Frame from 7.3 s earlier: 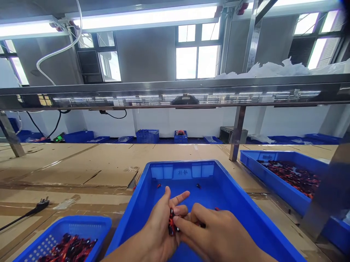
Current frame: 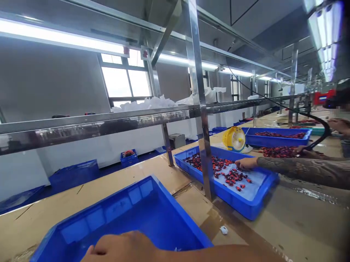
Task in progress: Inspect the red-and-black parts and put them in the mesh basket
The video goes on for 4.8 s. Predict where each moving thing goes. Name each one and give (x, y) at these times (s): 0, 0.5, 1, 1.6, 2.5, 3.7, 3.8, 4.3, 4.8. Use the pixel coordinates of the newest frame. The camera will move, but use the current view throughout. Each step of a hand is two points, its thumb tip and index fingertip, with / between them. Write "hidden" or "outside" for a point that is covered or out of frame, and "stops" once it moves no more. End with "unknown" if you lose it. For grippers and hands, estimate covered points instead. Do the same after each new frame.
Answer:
small bunch of red-and-black parts: hidden hidden (115, 220) (115, 214) (121, 240) (120, 259) (119, 252) (122, 241) outside

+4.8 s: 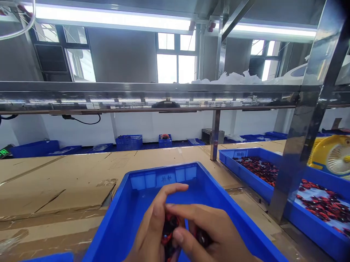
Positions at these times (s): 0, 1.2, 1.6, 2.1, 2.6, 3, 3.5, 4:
handful of red-and-black parts: (169, 233) hidden (169, 240) (165, 230) (168, 230) (169, 232) (173, 246) (172, 241)
small bunch of red-and-black parts: (201, 237) (198, 259) outside (209, 194) (198, 213) (196, 230) hidden hidden
right hand: (175, 236)/(164, 212) outside/(166, 253) outside/(169, 251) (206, 184)/(201, 194) (179, 211)/(169, 207) (174, 232)/(172, 223) (176, 240)/(180, 241) (177, 234)/(177, 233)

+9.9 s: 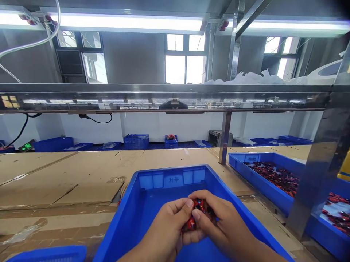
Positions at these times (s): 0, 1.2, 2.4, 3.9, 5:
handful of red-and-black parts: (190, 222) (188, 239) (187, 215) (189, 235) (192, 234)
few red-and-black parts: (202, 207) hidden hidden (206, 214) (212, 200)
left hand: (197, 199)/(205, 208) (193, 192)/(199, 215) (189, 195)/(202, 203) (176, 219)/(196, 250) (193, 206)/(206, 244)
right hand: (195, 215)/(190, 205) (197, 236)/(179, 228) (196, 216)/(187, 204) (211, 215)/(202, 214) (201, 199)/(201, 205)

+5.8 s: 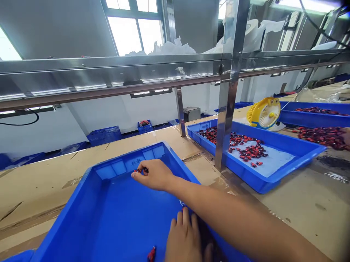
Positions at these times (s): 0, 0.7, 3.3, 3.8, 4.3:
few red-and-black parts: (141, 170) (140, 178) hidden hidden hidden
left hand: (211, 244)/(198, 215) outside/(213, 231) unknown
right hand: (132, 175)/(140, 177) (131, 184)/(139, 182) (180, 219)/(183, 219) (166, 193)/(170, 190) (154, 180)/(157, 175)

